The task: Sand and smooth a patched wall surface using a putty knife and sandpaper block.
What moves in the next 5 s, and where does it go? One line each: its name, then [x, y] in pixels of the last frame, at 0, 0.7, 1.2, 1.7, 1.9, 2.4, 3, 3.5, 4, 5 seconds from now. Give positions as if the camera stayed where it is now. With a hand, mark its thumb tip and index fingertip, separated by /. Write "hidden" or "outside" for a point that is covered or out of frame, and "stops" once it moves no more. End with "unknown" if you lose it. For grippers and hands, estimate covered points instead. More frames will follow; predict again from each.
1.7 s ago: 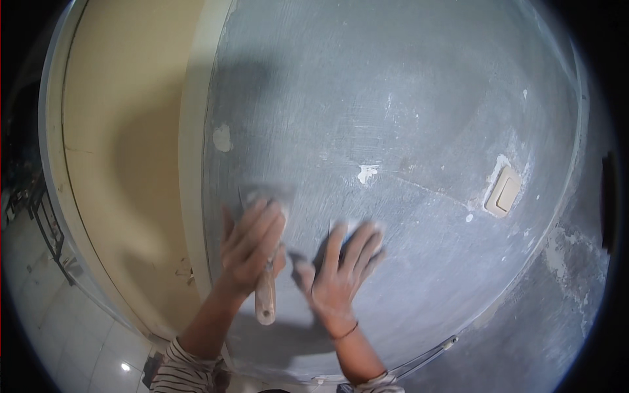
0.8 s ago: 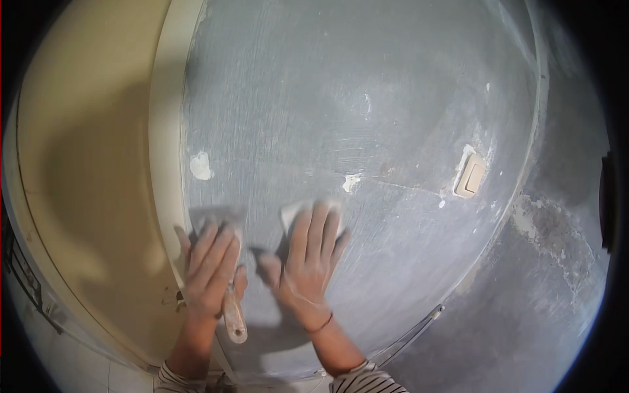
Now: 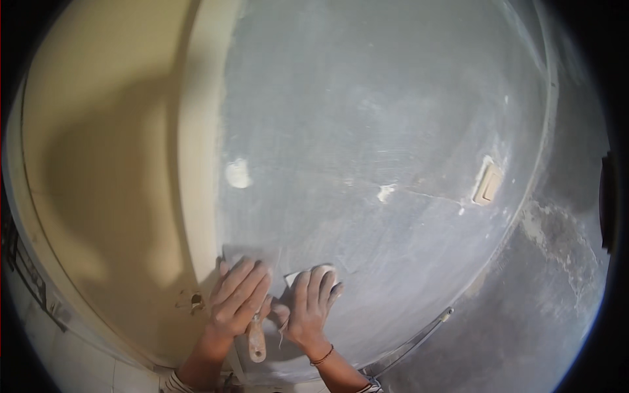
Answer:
wooden-handled putty knife: [253, 309] [196, 329] [188, 328] [187, 313] [185, 305] [159, 294] [147, 308] [179, 338] [244, 376] [242, 370]
sandpaper with white and blue back: [311, 278] [260, 252] [258, 195] [257, 271] [262, 224] [256, 265] [254, 259] [285, 267] [283, 333] [309, 347]
left hand: [264, 286]/[265, 271] [211, 337]/[207, 325] [203, 332]/[202, 316] [204, 312]/[202, 298] [205, 298]/[201, 283] [172, 286]/[155, 276] [158, 312]/[138, 303] [195, 339]/[179, 332] [245, 374]/[236, 366] [237, 383]/[244, 368]
right hand: [276, 293]/[303, 260] [217, 272]/[248, 234] [209, 243]/[248, 197] [215, 283]/[240, 249] [216, 265]/[241, 227] [210, 282]/[241, 244] [211, 277]/[245, 240] [276, 286]/[282, 268] [285, 345]/[281, 339] [301, 362]/[305, 359]

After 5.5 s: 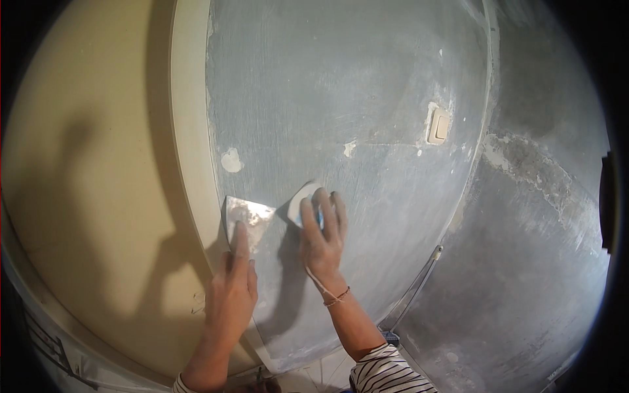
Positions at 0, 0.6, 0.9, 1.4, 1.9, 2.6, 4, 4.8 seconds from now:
wooden-handled putty knife: [243, 241] [247, 246] [262, 222] [253, 213] [262, 213] [282, 232] [241, 307] [269, 273]
sandpaper with white and blue back: [309, 206] [310, 224] [321, 213] [336, 168] [350, 157] [344, 191] [315, 154] [424, 122]
left hand: [249, 273]/[239, 230] [243, 269]/[238, 222] [246, 251]/[272, 203] [235, 255]/[260, 193] [243, 248]/[267, 188] [284, 256]/[292, 206] [256, 313]/[247, 307] [283, 275]/[255, 267]
right hand: [308, 227]/[308, 206] [299, 235]/[302, 209] [309, 228]/[312, 202] [331, 184]/[335, 155] [337, 179]/[342, 148] [344, 216]/[348, 184] [295, 195]/[303, 154] [419, 131]/[422, 112]

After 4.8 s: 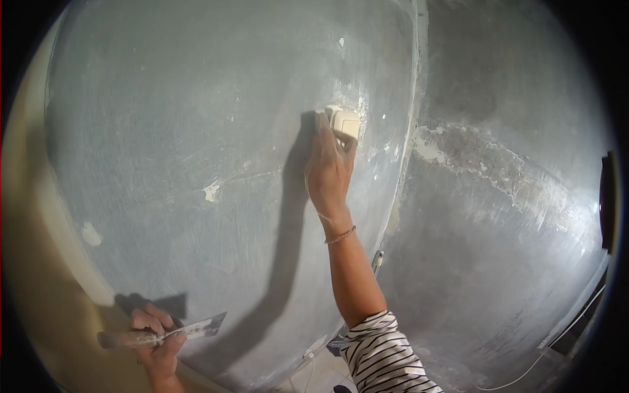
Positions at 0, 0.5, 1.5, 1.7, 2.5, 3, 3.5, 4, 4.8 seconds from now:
wooden-handled putty knife: [167, 334] [168, 330] [175, 329] [179, 331] [191, 251] [209, 224] [240, 216] [245, 201] [252, 201]
sandpaper with white and blue back: [325, 130] [332, 149] [329, 166] [331, 188] [296, 184] [323, 176] [307, 156] [303, 165] [306, 163]
left hand: [181, 335]/[154, 328] [182, 331]/[157, 324] [183, 332]/[159, 326] [192, 331]/[168, 327] [202, 250]/[186, 248] [222, 219]/[208, 215] [252, 210]/[239, 209] [260, 194]/[248, 193] [267, 189]/[256, 186]
right hand: [320, 142]/[321, 119] [326, 157]/[329, 129] [320, 183]/[322, 160] [335, 200]/[332, 180] [310, 198]/[313, 171] [307, 194]/[312, 172] [299, 192]/[298, 162] [304, 189]/[304, 163] [303, 186]/[306, 161]

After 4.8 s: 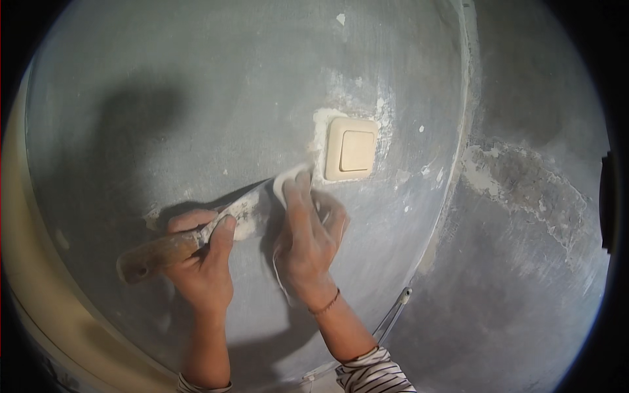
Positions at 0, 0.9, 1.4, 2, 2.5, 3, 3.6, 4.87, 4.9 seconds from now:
wooden-handled putty knife: [204, 234] [214, 364] [230, 386] [186, 369] [144, 312] [150, 296] [154, 290] [151, 285] [152, 284]
sandpaper with white and blue back: [296, 189] [367, 339] [322, 348] [321, 343] [229, 280] [223, 278] [229, 266] [229, 292] [229, 292]
left hand: [227, 221]/[211, 218] [227, 363]/[219, 357] [242, 384]/[230, 380] [195, 368]/[189, 360] [152, 313]/[148, 303] [158, 293]/[155, 284] [165, 291]/[157, 281] [165, 288]/[158, 275] [165, 287]/[158, 274]
right hand: [292, 217]/[293, 187] [378, 336]/[377, 322] [341, 352]/[331, 328] [323, 350]/[326, 334] [221, 282]/[236, 284] [213, 273]/[238, 262] [223, 261]/[251, 256] [223, 279]/[237, 284] [222, 279]/[236, 284]

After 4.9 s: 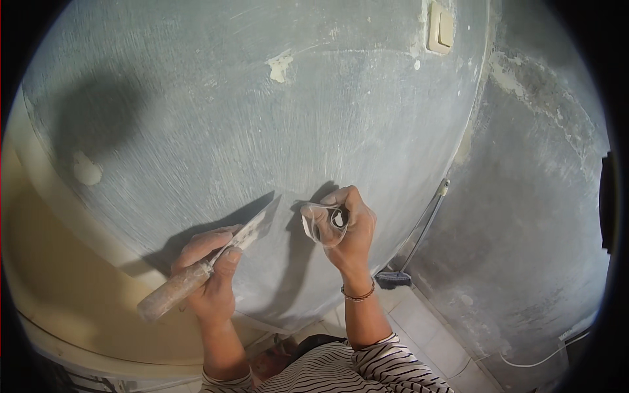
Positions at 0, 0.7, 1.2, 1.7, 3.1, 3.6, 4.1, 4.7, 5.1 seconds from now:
wooden-handled putty knife: [216, 258] [224, 252] [225, 258] [225, 255] [189, 290] [188, 296] [164, 307] [165, 310] [176, 323]
sandpaper with white and blue back: [322, 218] [327, 182] [322, 203] [321, 188] [290, 209] [294, 203] [285, 198] [269, 189] [279, 165]
left hand: [240, 252]/[221, 237] [243, 242]/[226, 232] [242, 247]/[224, 239] [242, 247]/[224, 239] [197, 281]/[184, 278] [200, 287]/[184, 285] [170, 292]/[156, 293] [169, 301]/[158, 301] [182, 309]/[166, 309]
right hand: [308, 203]/[327, 205] [316, 179]/[332, 179] [302, 194]/[327, 195] [304, 183]/[330, 187] [293, 205]/[354, 202] [257, 234]/[310, 181] [233, 253]/[257, 192] [248, 241]/[253, 207] [214, 216]/[304, 150]

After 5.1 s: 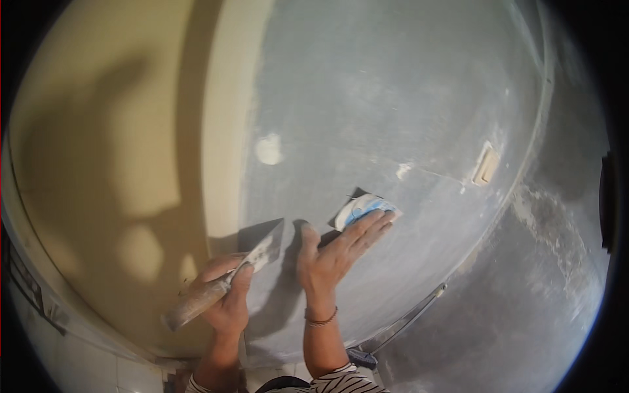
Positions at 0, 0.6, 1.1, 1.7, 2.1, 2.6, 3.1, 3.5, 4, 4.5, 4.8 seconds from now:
wooden-handled putty knife: [232, 275] [211, 272] [215, 285] [225, 285] [234, 281] [239, 278] [239, 278] [238, 277] [246, 282] [282, 307] [291, 311]
sandpaper with white and blue back: [364, 211] [314, 236] [304, 248] [314, 240] [318, 262] [342, 220] [341, 228] [343, 237] [340, 274] [380, 264] [370, 291]
left hand: [245, 268]/[232, 261] [224, 265]/[209, 256] [226, 281]/[213, 268] [239, 285]/[226, 268] [248, 276]/[240, 258] [246, 272]/[239, 255] [246, 273]/[239, 255] [244, 273]/[239, 256] [254, 276]/[246, 256] [291, 304]/[282, 282] [302, 305]/[295, 284]
right hand: [307, 220]/[378, 210] [290, 253]/[296, 229] [276, 261]/[288, 241] [284, 257]/[297, 238] [307, 271]/[307, 252] [319, 250]/[327, 229] [325, 256]/[332, 232] [324, 259]/[331, 237] [328, 283]/[333, 265] [359, 286]/[369, 266] [363, 300]/[371, 281]

